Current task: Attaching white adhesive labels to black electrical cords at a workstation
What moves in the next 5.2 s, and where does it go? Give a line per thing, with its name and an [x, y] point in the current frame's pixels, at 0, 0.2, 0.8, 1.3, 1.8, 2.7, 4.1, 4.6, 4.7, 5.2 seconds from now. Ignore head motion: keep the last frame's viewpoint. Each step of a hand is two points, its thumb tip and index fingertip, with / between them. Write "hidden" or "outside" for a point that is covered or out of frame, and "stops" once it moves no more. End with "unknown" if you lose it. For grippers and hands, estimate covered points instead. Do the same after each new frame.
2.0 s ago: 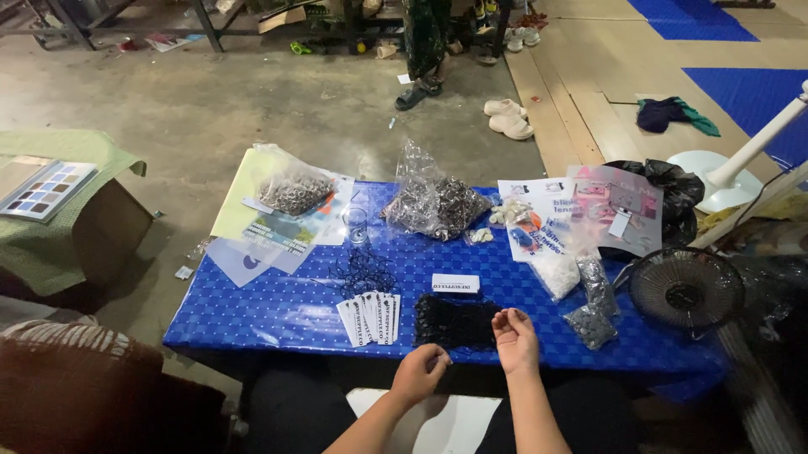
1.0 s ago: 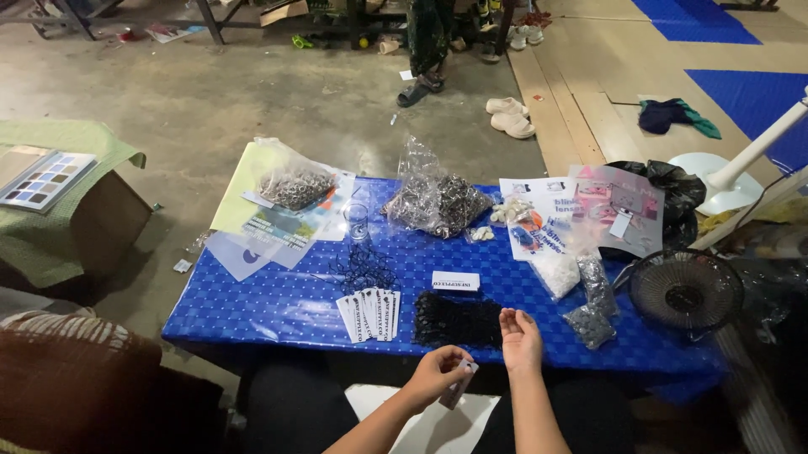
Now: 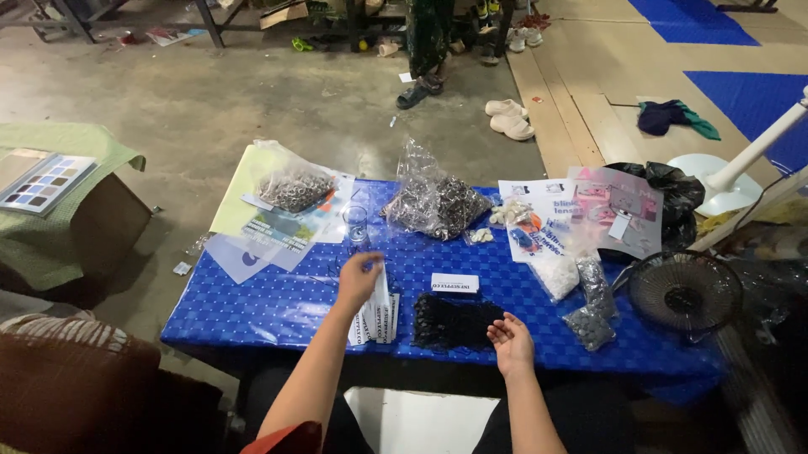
white printed label: [380, 288] [379, 315] [379, 318] hidden hidden hidden hidden hidden hidden hidden
thin black cord: [372, 256] [370, 277] hidden hidden hidden hidden hidden hidden hidden hidden
thin black cord: hidden hidden hidden hidden hidden [430, 334] [447, 317] [461, 312] [464, 309] [478, 316]
left hand: [380, 265]/[383, 255] [376, 293]/[382, 283] [378, 299]/[377, 299] [416, 320]/[416, 315] [419, 327]/[421, 329] [423, 331]/[429, 326] [409, 325]/[410, 319] [423, 319]/[428, 314] [429, 312]/[432, 307] [440, 291]/[441, 275]
right hand: [504, 322]/[505, 314] [502, 322]/[503, 314] [499, 322]/[498, 315] [487, 321]/[483, 315] [446, 334]/[437, 333] [431, 341]/[424, 320] [490, 314]/[497, 309] [502, 312]/[506, 312] stops

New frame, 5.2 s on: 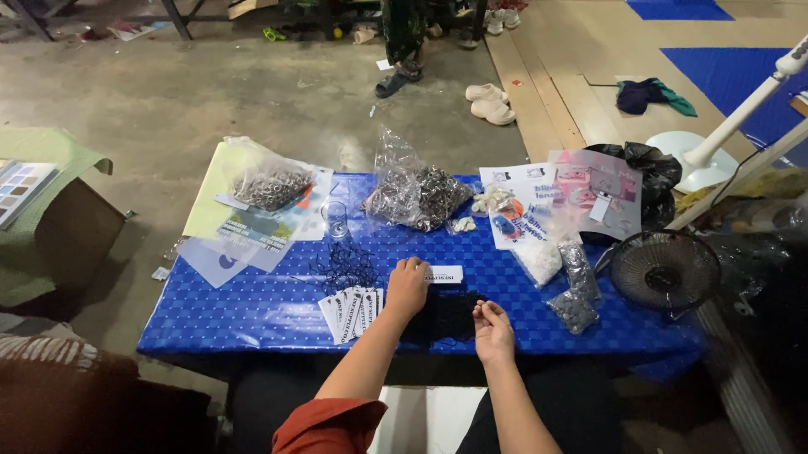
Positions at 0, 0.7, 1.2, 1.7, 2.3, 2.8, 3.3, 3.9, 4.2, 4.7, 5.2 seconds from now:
white printed label: [443, 274] [442, 275] [442, 273] [440, 269] [429, 321] [425, 346] [424, 348] [413, 339] [412, 341] stops
thin black cord: [465, 306] [464, 309] [464, 309] [464, 311] [452, 317] [436, 330] [436, 329] [428, 330] stops
left hand: [425, 284]/[425, 268] [424, 281]/[425, 274] [426, 284]/[425, 280] [428, 272]/[426, 270] [423, 340]/[428, 318] [426, 363]/[427, 331] [422, 369]/[430, 330] [413, 342]/[417, 333] [415, 337]/[420, 341] [420, 345]/[426, 334] [420, 347]/[427, 328]
right hand: [484, 304]/[488, 303] [482, 306]/[486, 304] [481, 306]/[485, 304] [480, 307]/[484, 305] [451, 318]/[452, 310] [435, 331]/[433, 331] [438, 330]/[437, 329] [434, 330]/[428, 330] [427, 333]/[423, 334] [429, 335]/[431, 340] [427, 336]/[425, 336]

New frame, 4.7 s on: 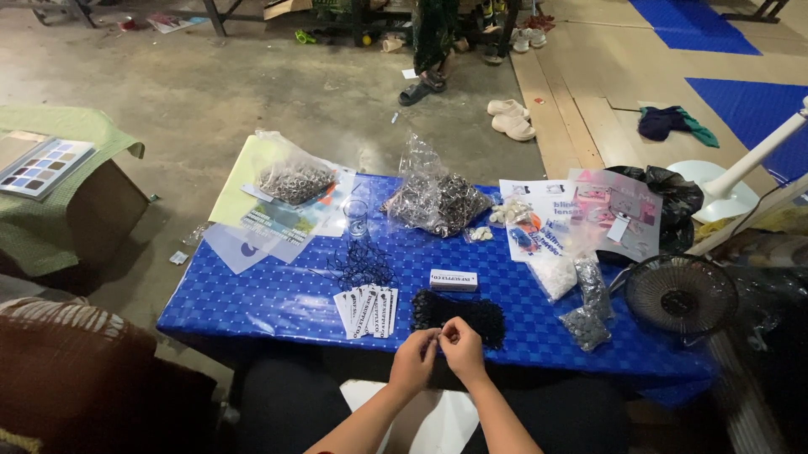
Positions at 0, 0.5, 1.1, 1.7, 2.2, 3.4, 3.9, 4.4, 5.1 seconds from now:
white printed label: [429, 342] [430, 341] [432, 339] [433, 334] [431, 345] [434, 342] [385, 286] [384, 309] hidden
thin black cord: [438, 333] [441, 331] [439, 331] [445, 327] [453, 330] [462, 311] [374, 257] [371, 266] hidden
left hand: [434, 342]/[441, 333] [435, 344]/[442, 326] [433, 337]/[439, 327] [427, 331]/[434, 329] [441, 341]/[440, 344] [429, 336]/[444, 309] [374, 280]/[390, 259] [381, 295]/[385, 283] [419, 322]/[424, 321]
right hand: [443, 334]/[444, 339] [440, 335]/[439, 335] [436, 335]/[438, 336] [450, 326]/[456, 325] [471, 314]/[476, 314] [517, 306]/[513, 311] [513, 311]/[507, 312] [507, 309]/[503, 310] [449, 332]/[441, 317]

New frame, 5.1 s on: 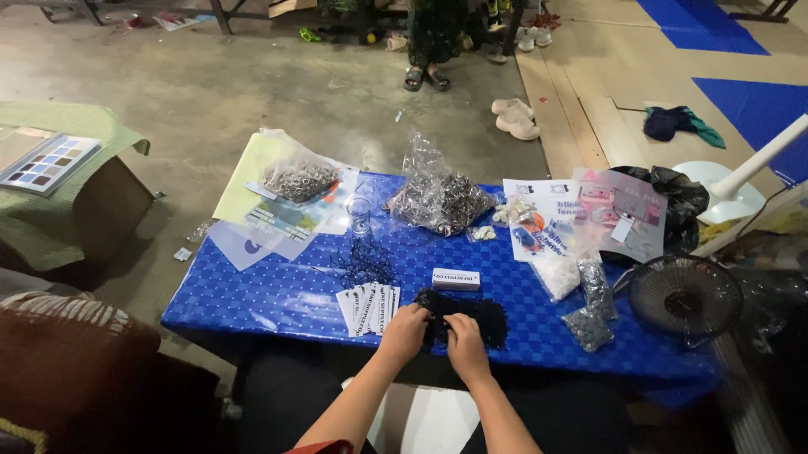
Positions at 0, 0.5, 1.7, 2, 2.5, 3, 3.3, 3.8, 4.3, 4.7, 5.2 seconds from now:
white printed label: [457, 276] [457, 276] [457, 276] [457, 276] [457, 276] [457, 276] [457, 276] [462, 276] [461, 276] [461, 276] [452, 298]
thin black cord: hidden hidden [446, 322] [441, 314] [455, 315] [480, 307] [485, 313] [483, 313] [482, 313] stops
left hand: [421, 320]/[427, 319] [430, 326]/[437, 323] [440, 323]/[443, 325] [421, 314]/[421, 317] [419, 322]/[417, 326] [434, 284]/[434, 276] [444, 278]/[443, 268] [450, 280]/[450, 269] [438, 278]/[446, 278] [441, 277]/[448, 280] [447, 309]/[451, 296]
right hand: [452, 330]/[444, 315] [451, 323]/[445, 316] [452, 323]/[448, 324] [466, 319]/[460, 316] [498, 313]/[495, 308] [504, 315]/[501, 307] [503, 316]/[499, 307] [502, 316]/[497, 307] [500, 316]/[496, 308] [499, 311]/[495, 306] [483, 307]/[484, 301]

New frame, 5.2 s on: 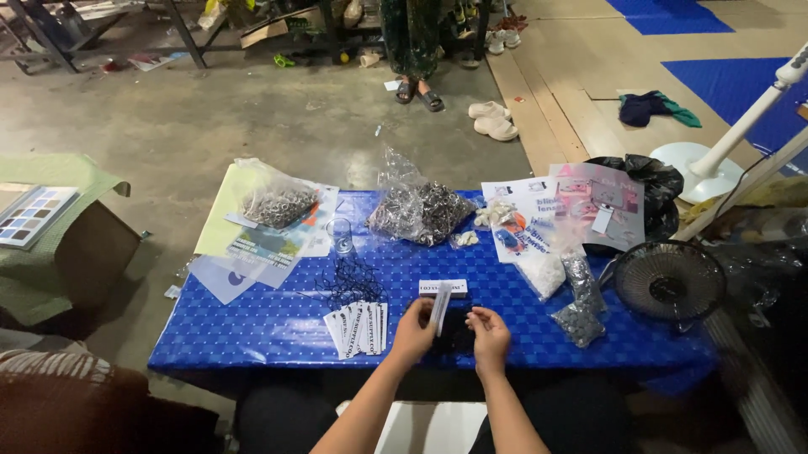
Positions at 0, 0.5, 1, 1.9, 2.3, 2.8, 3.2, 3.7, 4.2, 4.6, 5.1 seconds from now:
white printed label: [439, 309] [427, 352] [429, 356] [431, 355] [428, 347] [425, 360] [424, 364] [432, 369] [447, 369] [441, 364] [431, 380]
thin black cord: [466, 318] [438, 335] [440, 337] [440, 335] [434, 337] [430, 342] [428, 343] [408, 332] [408, 333] [414, 339] [419, 352]
left hand: [436, 320]/[439, 306] [426, 371]/[428, 337] [428, 373]/[436, 339] [427, 370]/[436, 338] [428, 336]/[432, 339] [427, 343]/[432, 347] [420, 350]/[426, 350] [377, 317]/[379, 320] [365, 325]/[371, 327] [388, 351]/[393, 339] [421, 368]/[419, 351]
right hand: [472, 314]/[472, 308] [438, 336]/[432, 337] [444, 341]/[437, 338] [440, 338]/[436, 338] [434, 339]/[434, 339] [430, 343]/[433, 347] [431, 348]/[431, 351] [437, 345]/[436, 343] [447, 344]/[447, 340] [442, 341]/[444, 337] [427, 354]/[426, 352]

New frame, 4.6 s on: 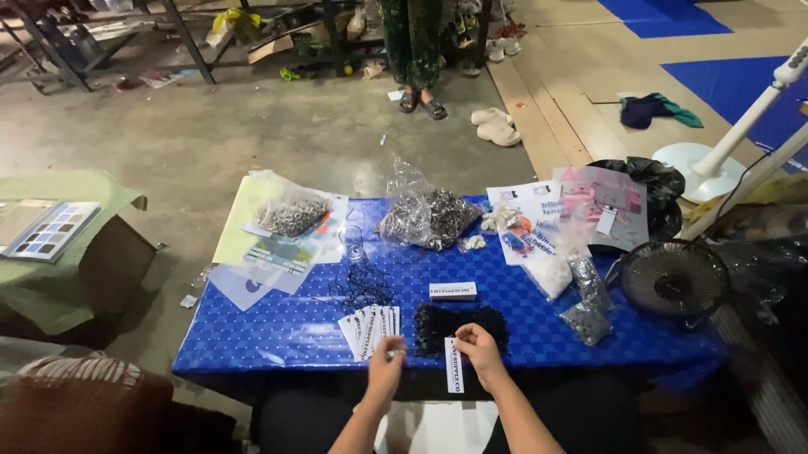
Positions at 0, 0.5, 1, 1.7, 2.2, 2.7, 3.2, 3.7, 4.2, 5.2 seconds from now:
white printed label: [453, 364] [445, 379] [447, 385] [449, 395] [439, 393] [439, 392] [441, 394] [393, 319] [378, 310] hidden
thin black cord: [427, 340] [432, 352] [441, 354] [448, 365] [447, 360] [449, 358] [456, 355] [393, 293] [370, 277] hidden
left hand: [401, 352]/[406, 341] [435, 368]/[432, 351] [437, 374]/[442, 354] [449, 368]/[454, 362] [443, 369]/[445, 367] [443, 368]/[446, 366] [449, 374]/[446, 368] [388, 313]/[390, 294] [369, 307]/[376, 283] [429, 339]/[433, 338]
right hand: [454, 342]/[456, 338] [440, 354]/[439, 353] [450, 359]/[443, 359] [448, 367]/[448, 370] [452, 364]/[440, 351] [450, 356]/[446, 356] [465, 344]/[459, 342] stops

